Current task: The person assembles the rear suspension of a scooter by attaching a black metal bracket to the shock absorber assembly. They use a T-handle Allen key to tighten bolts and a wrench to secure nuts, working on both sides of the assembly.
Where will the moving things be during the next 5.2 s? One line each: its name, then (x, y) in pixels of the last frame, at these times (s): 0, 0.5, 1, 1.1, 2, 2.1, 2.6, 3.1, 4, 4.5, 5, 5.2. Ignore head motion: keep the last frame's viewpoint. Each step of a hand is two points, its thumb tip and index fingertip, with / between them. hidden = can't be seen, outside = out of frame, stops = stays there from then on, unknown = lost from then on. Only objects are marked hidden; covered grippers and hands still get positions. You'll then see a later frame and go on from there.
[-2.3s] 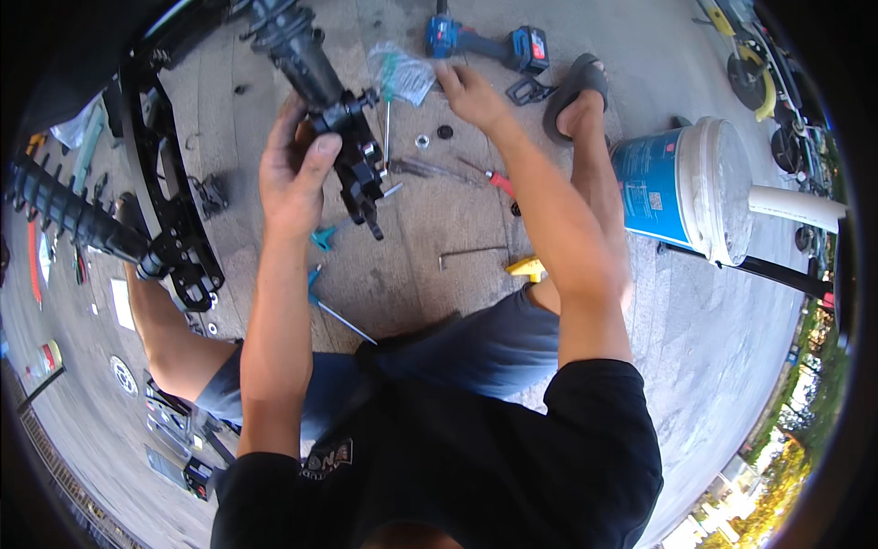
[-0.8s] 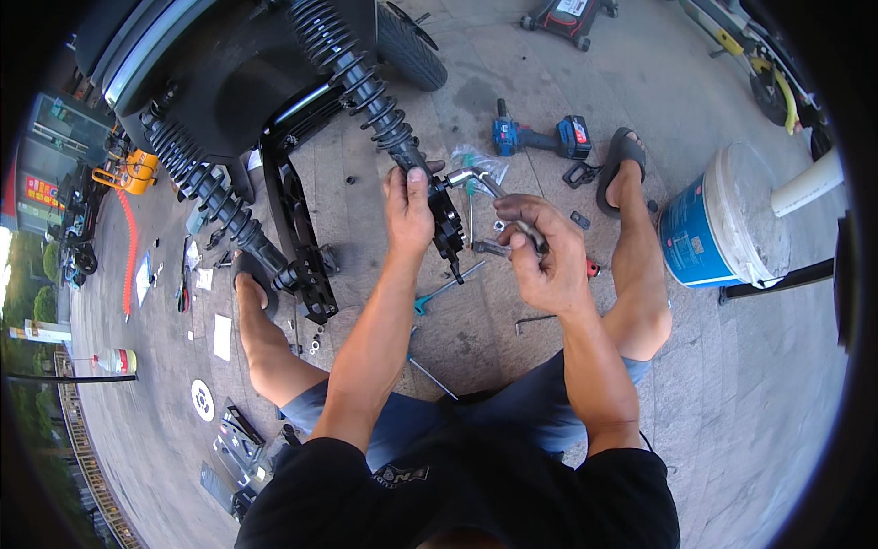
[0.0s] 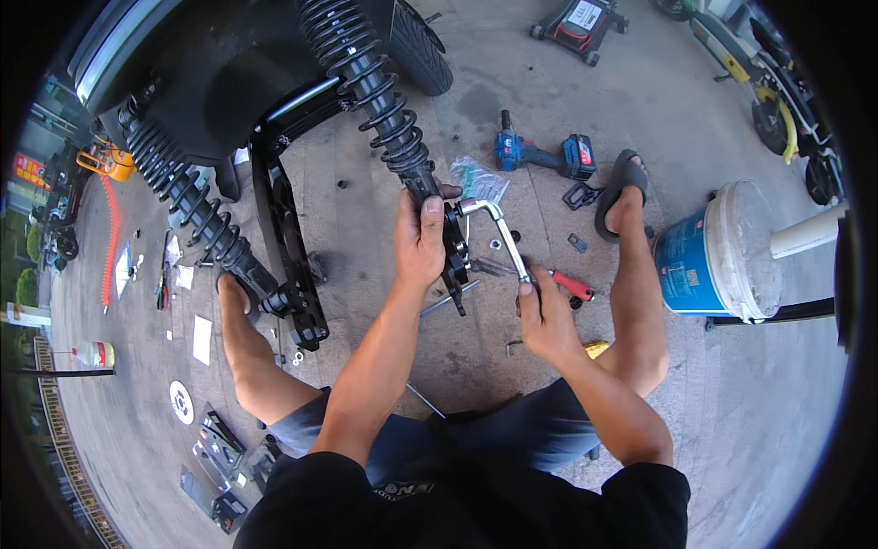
L-shaped chrome socket wrench: (505, 233) (470, 149) (471, 186) (473, 188) (473, 197) (476, 198) (517, 232) (514, 239) (509, 231) (525, 219) (558, 226) (552, 238)
left hand: (433, 199)/(437, 184) (431, 202)/(434, 183) (437, 201)/(440, 185) (436, 199)/(438, 183) (437, 193)/(437, 183) (438, 192)/(436, 184) (443, 182)/(438, 177) (428, 183)/(437, 183) (419, 183)/(438, 184) (440, 245)/(441, 225) (443, 252)/(428, 217) (404, 201)/(440, 174)
right hand: (522, 283)/(520, 277) (405, 46)/(415, 67) (448, 145)/(446, 167) (449, 141)/(447, 163) (477, 163)/(464, 195) (492, 182)/(471, 214) (533, 283)/(534, 256) (582, 299)/(527, 275) (536, 269)/(534, 249) (561, 266)/(554, 236) (580, 240)/(579, 235) (641, 294)/(594, 255)

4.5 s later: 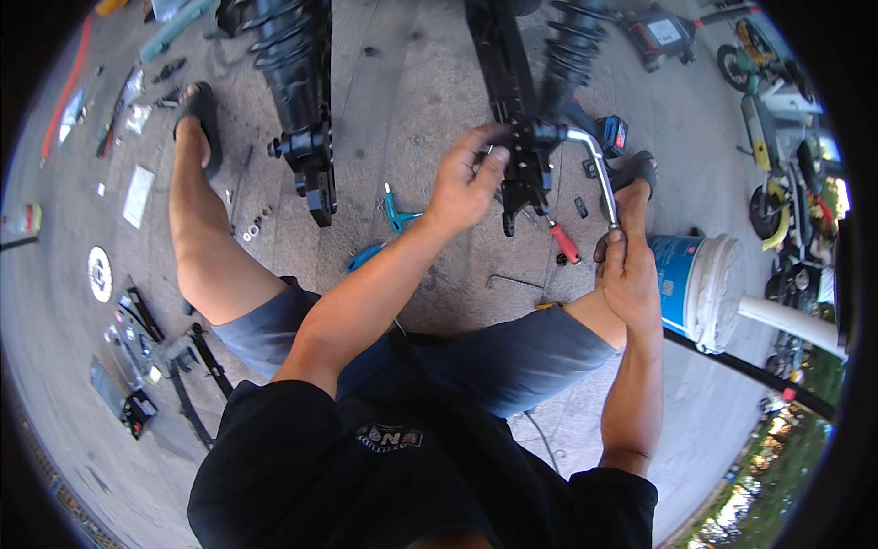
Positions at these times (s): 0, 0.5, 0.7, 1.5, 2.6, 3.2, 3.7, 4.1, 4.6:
L-shaped chrome socket wrench: (601, 172) (624, 194) (619, 201) (645, 178) (589, 198) (610, 146) (626, 98) (628, 170) (598, 181)
left hand: (502, 153)/(505, 133) (529, 163)/(518, 121) (533, 94)/(557, 88) (517, 71)/(539, 95) (570, 108)/(567, 107) (579, 102)/(573, 110) (571, 119)/(561, 108) (454, 139)/(471, 128) (432, 232)/(423, 229)
right hand: (619, 230)/(620, 200) (650, 218)/(638, 211) (689, 288)/(663, 237) (702, 221)/(650, 201) (546, 243)/(545, 237) (602, 151)/(607, 126) (653, 54)/(642, 32) (693, 227)/(688, 201) (586, 224)/(601, 185)

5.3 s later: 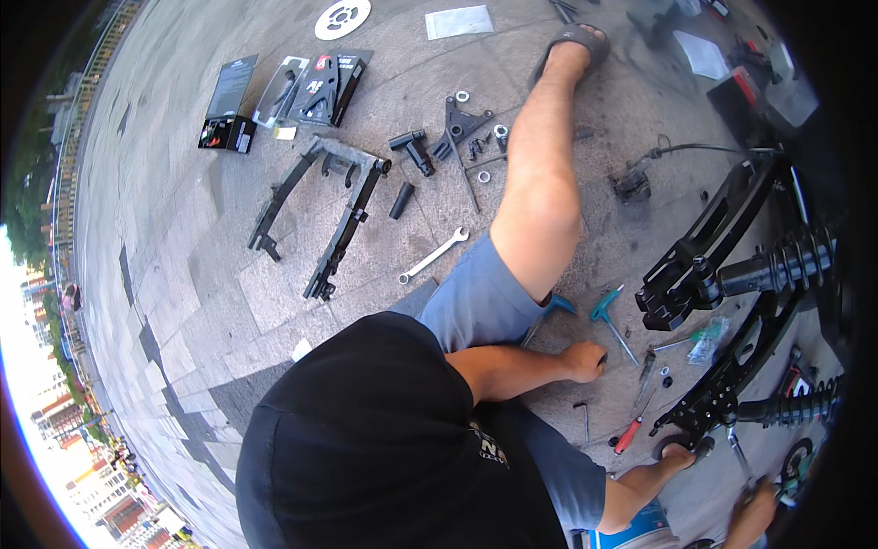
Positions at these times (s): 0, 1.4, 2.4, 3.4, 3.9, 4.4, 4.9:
L-shaped chrome socket wrench: (742, 460) (755, 431) (691, 427) (668, 390) (600, 387) stops
left hand: (600, 369)/(599, 360) (605, 322)/(599, 313) (628, 327)/(627, 327) (597, 321)/(595, 315) (642, 283)/(652, 268) (652, 267)/(650, 259) (676, 311)/(679, 311)
right hand: (746, 499)/(758, 488) (788, 402)/(795, 398) (669, 432)/(667, 418) (650, 387)/(648, 387) (726, 405)/(708, 393) (728, 409)/(726, 393) (732, 402)/(725, 387)

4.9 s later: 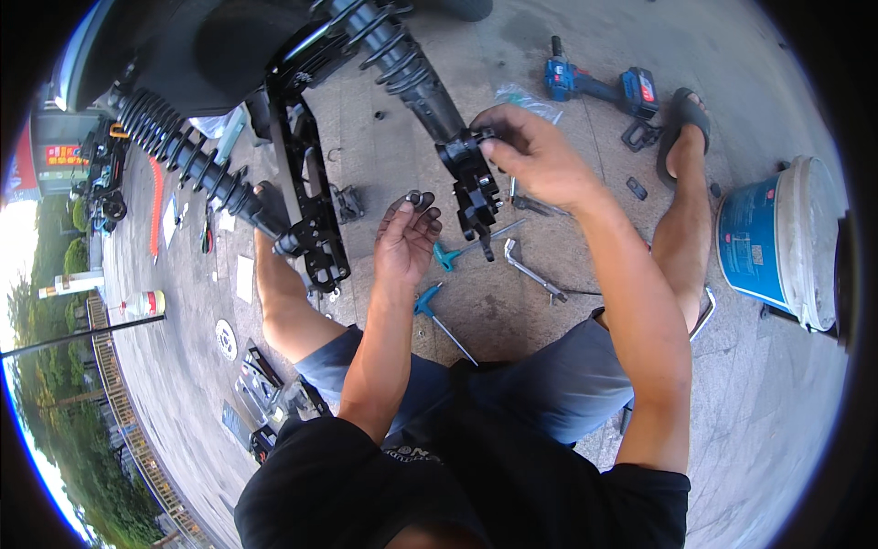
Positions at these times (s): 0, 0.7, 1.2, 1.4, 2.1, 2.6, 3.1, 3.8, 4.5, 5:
small silver spacer washer: (413, 198) (407, 219) (407, 198) (414, 178) (445, 144) (504, 113) (499, 114) hidden hidden (475, 129)
left hand: (405, 205)/(411, 198) (408, 233)/(402, 205) (415, 218)/(398, 180) (425, 203)/(406, 158) (445, 170)/(437, 120) (496, 133)/(504, 91) (503, 133)/(510, 99) (489, 130)/(489, 112) (482, 129)/(478, 111) (468, 136)/(482, 107)
right hand: (480, 129)/(481, 135) (480, 131)/(485, 134) (479, 128)/(486, 131) (484, 107)/(479, 120) (479, 133)/(482, 134) (485, 111)/(476, 118) (483, 126)/(481, 112) (495, 111)/(488, 112) (505, 121)/(492, 111) (484, 128)/(478, 119)

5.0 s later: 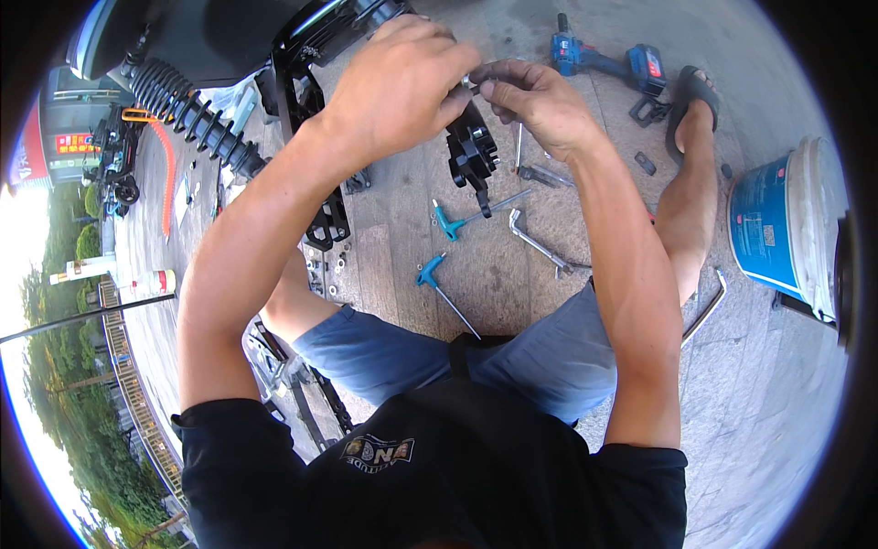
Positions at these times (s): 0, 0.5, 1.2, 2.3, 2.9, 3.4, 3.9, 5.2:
black shock mounting bolt: (476, 88) (484, 88) (513, 83) (511, 90) (534, 86) (497, 102) (519, 79) (482, 93)
small silver spacer washer: (466, 82) (471, 86) (477, 89) hidden (552, 86) (515, 101) (535, 81) (490, 90)
left hand: (460, 89)/(472, 61) (459, 94)/(475, 71) (465, 96)/(487, 65) (503, 103)/(510, 75) (536, 104)/(538, 70) (501, 127)/(499, 84) (362, 64)/(353, 57) (438, 71)/(457, 75)
right hand: (480, 87)/(476, 80) (483, 85)/(475, 84) (525, 74)/(519, 65) (526, 90)/(513, 81) (559, 95)/(546, 77) (527, 116)/(521, 90) (536, 78)/(531, 75) (505, 86)/(501, 84)

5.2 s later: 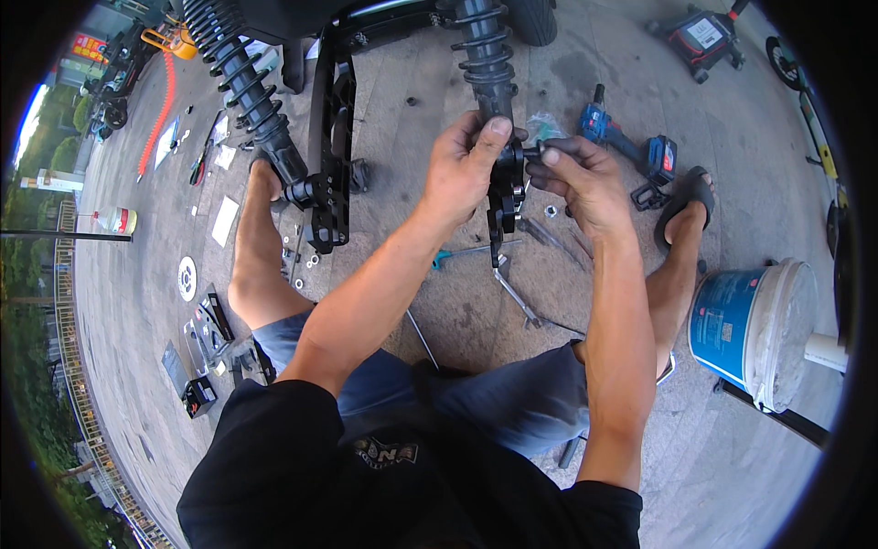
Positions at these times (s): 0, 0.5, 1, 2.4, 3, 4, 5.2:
L-shaped chrome socket wrench: (514, 294) (514, 294) (514, 294) (514, 294) (577, 185) (601, 217) (572, 104)
left hand: (503, 119)/(511, 124) (492, 116)/(512, 122) (464, 138)/(482, 128) (450, 210)/(458, 202) (491, 132)/(500, 132) (522, 162)/(513, 129) (516, 167)/(514, 138)
right hand: (550, 151)/(544, 146) (534, 148)/(533, 150) (549, 131)/(546, 170) (511, 236)/(524, 233) (563, 190)/(576, 169) (572, 257)/(585, 211) (540, 5)/(549, 12)

